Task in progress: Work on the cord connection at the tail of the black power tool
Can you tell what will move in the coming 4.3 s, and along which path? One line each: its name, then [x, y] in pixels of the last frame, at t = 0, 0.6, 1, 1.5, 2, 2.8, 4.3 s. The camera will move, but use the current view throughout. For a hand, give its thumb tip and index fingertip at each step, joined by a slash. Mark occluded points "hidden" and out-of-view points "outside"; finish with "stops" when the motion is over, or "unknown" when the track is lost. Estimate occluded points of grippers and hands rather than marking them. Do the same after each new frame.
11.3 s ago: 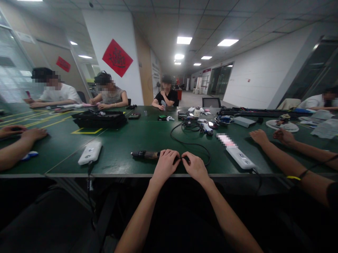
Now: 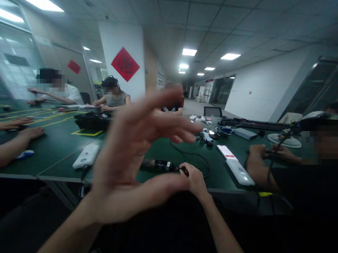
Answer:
left hand: [180, 162]/[181, 130] [177, 169]/[177, 167] stops

